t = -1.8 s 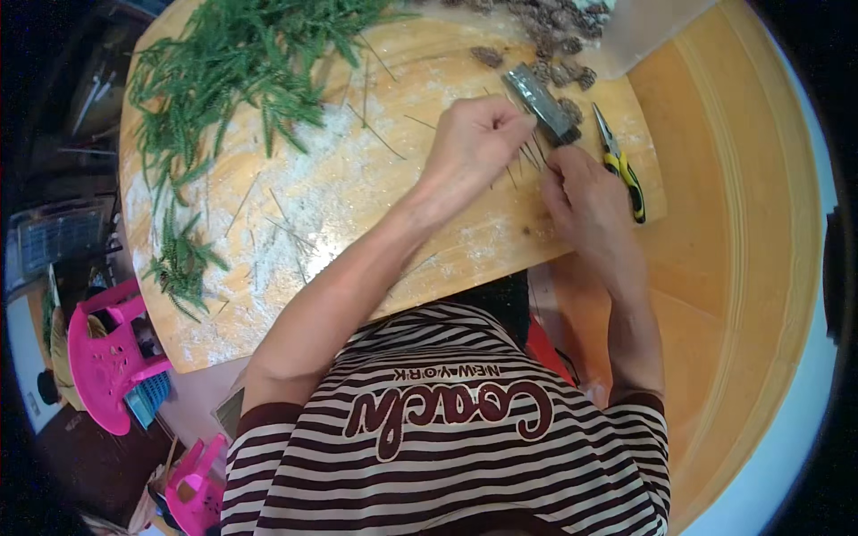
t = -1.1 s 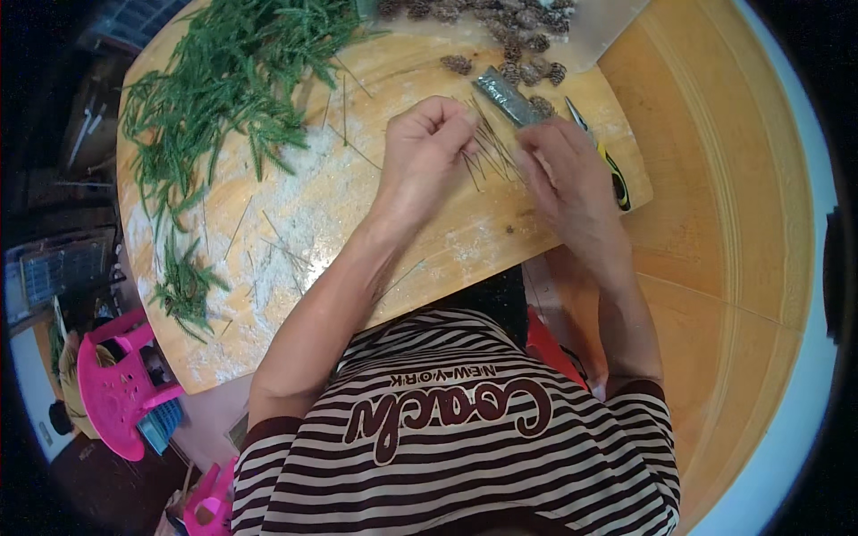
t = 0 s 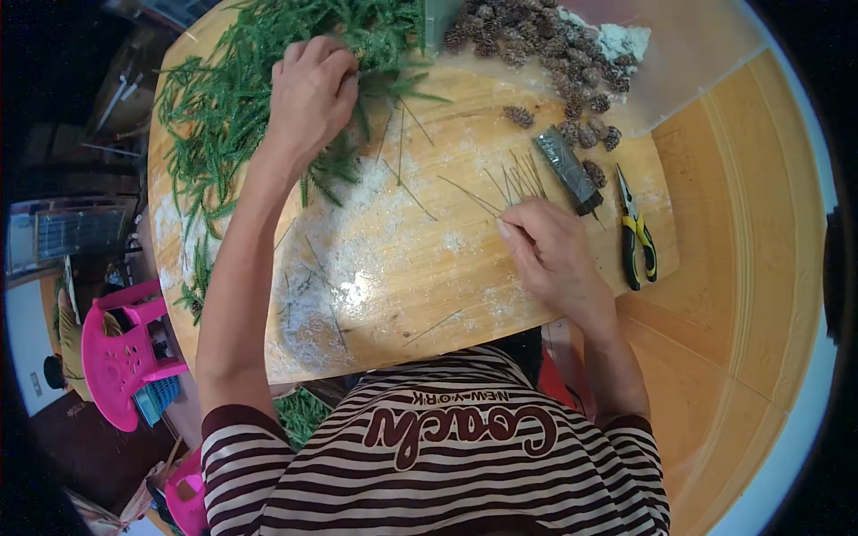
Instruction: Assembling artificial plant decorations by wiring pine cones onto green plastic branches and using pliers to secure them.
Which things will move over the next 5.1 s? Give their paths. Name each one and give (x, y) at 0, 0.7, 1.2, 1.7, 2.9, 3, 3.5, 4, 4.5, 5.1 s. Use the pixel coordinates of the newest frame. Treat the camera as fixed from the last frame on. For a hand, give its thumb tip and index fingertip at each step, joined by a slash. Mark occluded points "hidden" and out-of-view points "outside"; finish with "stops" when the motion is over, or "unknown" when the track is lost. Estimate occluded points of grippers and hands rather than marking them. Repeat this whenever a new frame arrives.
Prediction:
small brown pine cone: (519, 117) (523, 118) (507, 190) (486, 227) (493, 246) (494, 247) (488, 245) (490, 250) (492, 254) (508, 271)
thin metal wire: hidden hidden (529, 214) (490, 209) (482, 224) (483, 227) (483, 230) (481, 230) (493, 248) (514, 274)
left hand: (350, 81)/(350, 73) (512, 118)/(517, 102) (502, 206)/(499, 175) (479, 245)/(475, 207) (471, 231)/(479, 205) stops
right hand: (508, 230)/(510, 225) (548, 241)/(552, 236) (541, 232)/(543, 224) (523, 253)/(519, 240) (511, 278)/(505, 263) (509, 279)/(499, 266) (505, 281)/(498, 272) (511, 278)/(500, 261) (529, 276)/(519, 259) (561, 290)/(554, 278)

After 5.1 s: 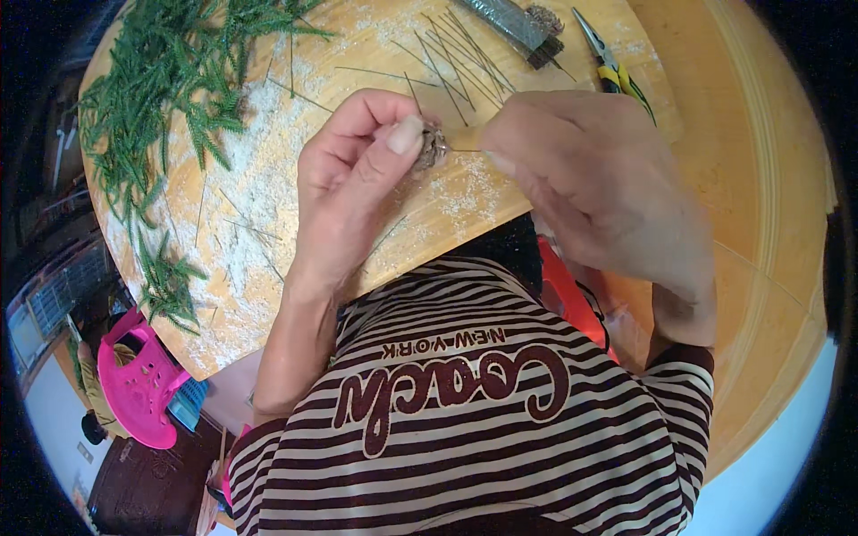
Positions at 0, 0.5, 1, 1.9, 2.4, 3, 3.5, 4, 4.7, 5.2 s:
small brown pine cone: (428, 145) (433, 164) (437, 169) (423, 200) (415, 207) (402, 228) (396, 228) (365, 225) (353, 244) (375, 255)
thin metal wire: (445, 149) (452, 163) (470, 182) (447, 214) (432, 210) (416, 201) (407, 221) (376, 178) (356, 199) (361, 219)
left hand: (416, 132)/(430, 115) (418, 141)/(443, 136) (465, 197)/(448, 149) (458, 227)/(433, 179) (432, 232)/(424, 194) (377, 218)/(429, 204) (392, 231)/(417, 204) (342, 225)/(375, 193) (333, 237)/(364, 205) (347, 247)/(376, 214)
right hand: (525, 161)/(507, 144) (530, 175)/(512, 154) (531, 159)/(529, 157) (427, 139)/(441, 161) (423, 156)/(436, 160) (425, 195)/(437, 216) (398, 210)/(425, 226) (398, 205)/(399, 203) (373, 231)/(355, 217) (401, 243)/(373, 244)

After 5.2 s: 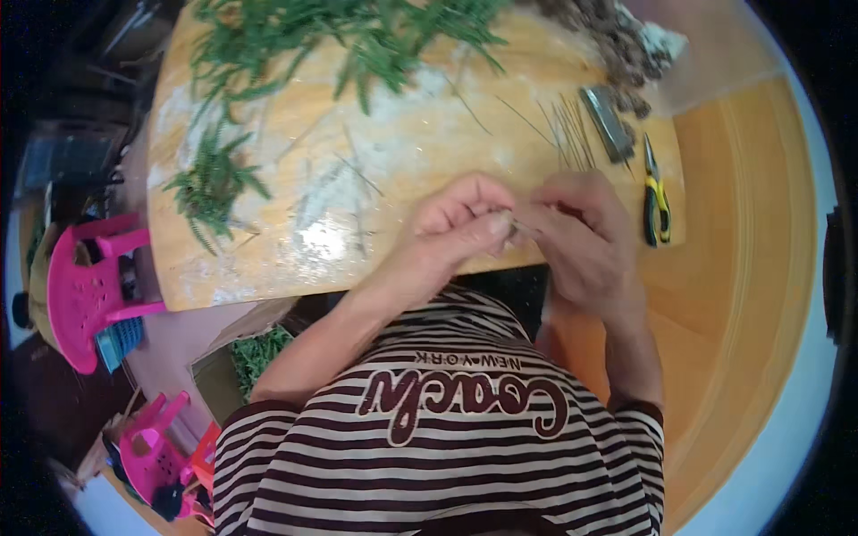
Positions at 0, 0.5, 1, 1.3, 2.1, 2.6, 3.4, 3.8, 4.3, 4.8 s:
small brown pine cone: (509, 229) (484, 229) (466, 228) (457, 217) (433, 191) (476, 177) (487, 161) (485, 189) (466, 147) (483, 126)
thin metal wire: (518, 197) (507, 213) (499, 214) (488, 202) (460, 174) (485, 160) (479, 160) (477, 160) (478, 122) (503, 97)
green plastic branch: (375, 62) (375, 62) (375, 62) (375, 62) (375, 62) (375, 62) (375, 62) (382, 70) (363, 90) (393, 107)
left hand: (501, 212)/(515, 203) (478, 224)/(498, 217) (472, 241)/(478, 221) (464, 231)/(470, 209) (448, 200)/(442, 176) (462, 202)/(464, 159) (408, 129)/(404, 91) (374, 41)/(352, 36) (340, 59)/(341, 61) (376, 114)/(380, 91)
right hand: (529, 229)/(521, 218) (506, 223)/(507, 209) (486, 220)/(498, 218) (484, 203)/(501, 214) (504, 185)/(487, 159) (462, 189)/(457, 142) (495, 162)/(481, 124) (474, 205)/(467, 159) (465, 159)/(457, 128) (489, 125)/(467, 111)

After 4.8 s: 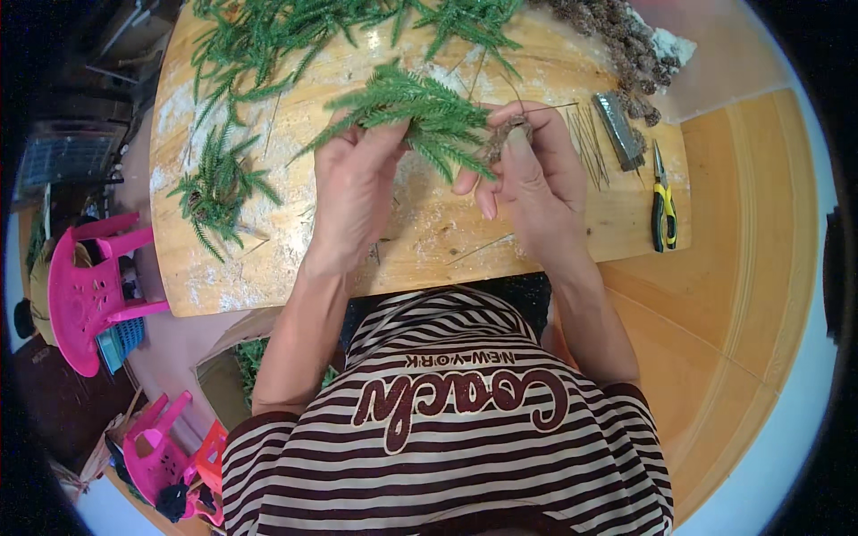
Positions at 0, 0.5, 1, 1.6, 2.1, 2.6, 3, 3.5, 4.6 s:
small brown pine cone: (508, 139) (564, 140) (604, 123) (508, 193) (530, 199) (553, 206) (568, 211) (585, 217) (554, 198)
thin metal wire: (530, 111) (582, 117) (627, 105) (511, 171) (541, 175) hidden hidden hidden hidden
green plastic branch: (413, 114) (484, 154) (475, 133) (465, 142) (446, 141) (468, 134) (525, 139) (568, 178) (545, 177)
left hand: (398, 122)/(401, 97) (357, 146)/(355, 97) (434, 138)/(439, 131) (406, 143)/(428, 126) (400, 135)/(424, 126) (413, 154)/(425, 123) (486, 146)/(492, 114) (541, 164)/(549, 155) (518, 167)/(530, 170)
right hand: (516, 139)/(492, 123) (561, 147)/(542, 119) (597, 132)/(586, 99) (494, 216)/(502, 167) (519, 218)/(526, 178) (479, 224)/(508, 189) (532, 229)/(553, 210) (572, 227)/(585, 196) (548, 205)/(555, 182)

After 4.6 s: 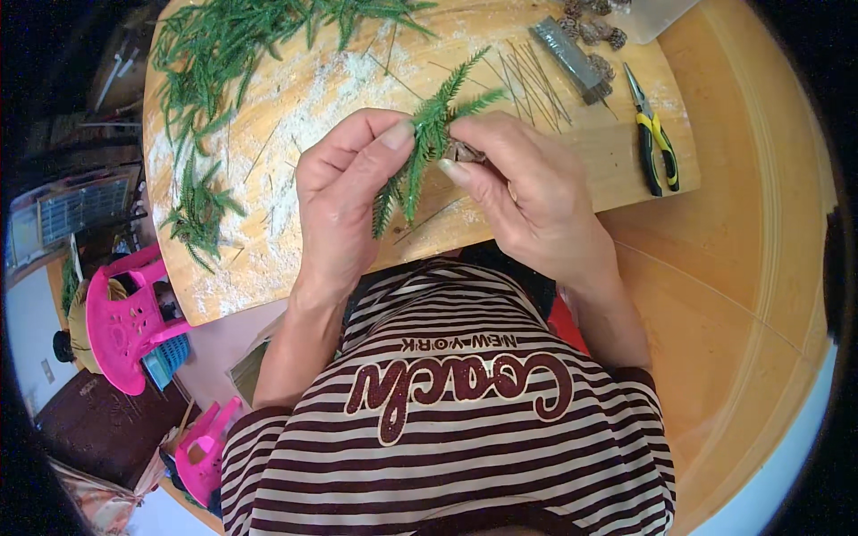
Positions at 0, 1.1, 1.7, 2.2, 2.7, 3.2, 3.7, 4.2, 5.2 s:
small brown pine cone: (463, 151) (466, 169) (449, 158) (452, 155) (462, 171) (455, 174) (413, 178) (400, 197) (365, 226)
thin metal wire: hidden hidden hidden hidden hidden hidden (380, 143) (387, 153) (372, 180)
green plastic branch: (430, 131) (413, 131) (414, 129) (424, 121) (439, 140) (424, 145) (397, 150) (397, 161) (368, 198)
left hand: (396, 130)/(420, 128) (374, 136)/(392, 135) (386, 146)/(404, 145) (406, 157)/(415, 149) (421, 173)/(430, 156) (435, 172)/(415, 158) (394, 165)/(385, 154) (392, 184)/(387, 169) (377, 205)/(380, 194)
right hand: (459, 161)/(457, 133) (454, 183)/(457, 144) (435, 177)/(439, 135) (438, 179)/(446, 126) (456, 192)/(448, 112) (446, 193)/(448, 125) (434, 184)/(435, 131) (400, 156)/(407, 143) (390, 196)/(386, 181)

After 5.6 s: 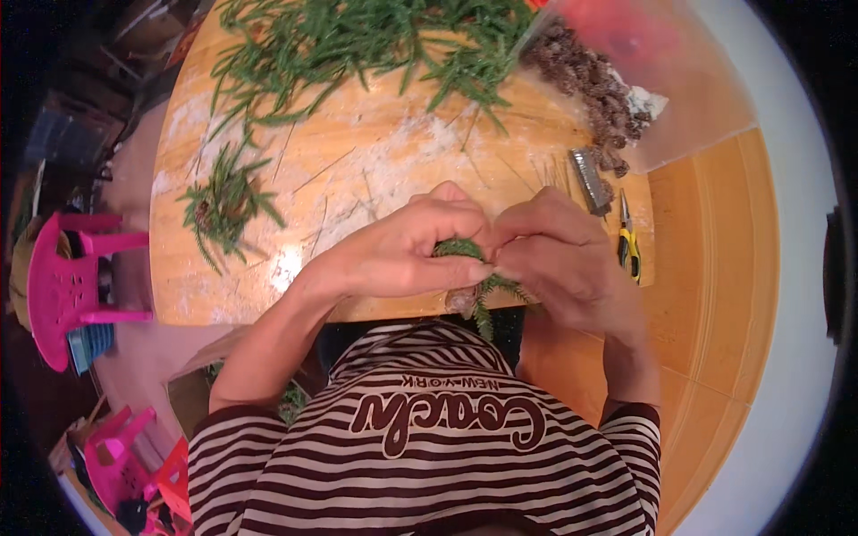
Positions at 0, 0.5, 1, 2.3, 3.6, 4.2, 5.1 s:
small brown pine cone: (461, 300) (465, 305) hidden (474, 287) (483, 299) (501, 291) (479, 246)
thin metal wire: (491, 261) (506, 273) hidden hidden hidden hidden (491, 196)
green plastic branch: (477, 272) (489, 285) (459, 247) (493, 275) (496, 281) (515, 270) (495, 227)
left hand: (483, 278)/(484, 268) (486, 282)/(490, 265) (468, 264)/(465, 251) (487, 277)/(486, 260) (497, 291)/(491, 275) (509, 279)/(510, 268) (484, 215)/(489, 204)
right hand: (507, 271)/(509, 262) (510, 283)/(511, 266) (489, 252)/(491, 244) (528, 266)/(530, 250) (521, 286)/(526, 277) (527, 259)/(529, 259) (615, 259)/(632, 251)

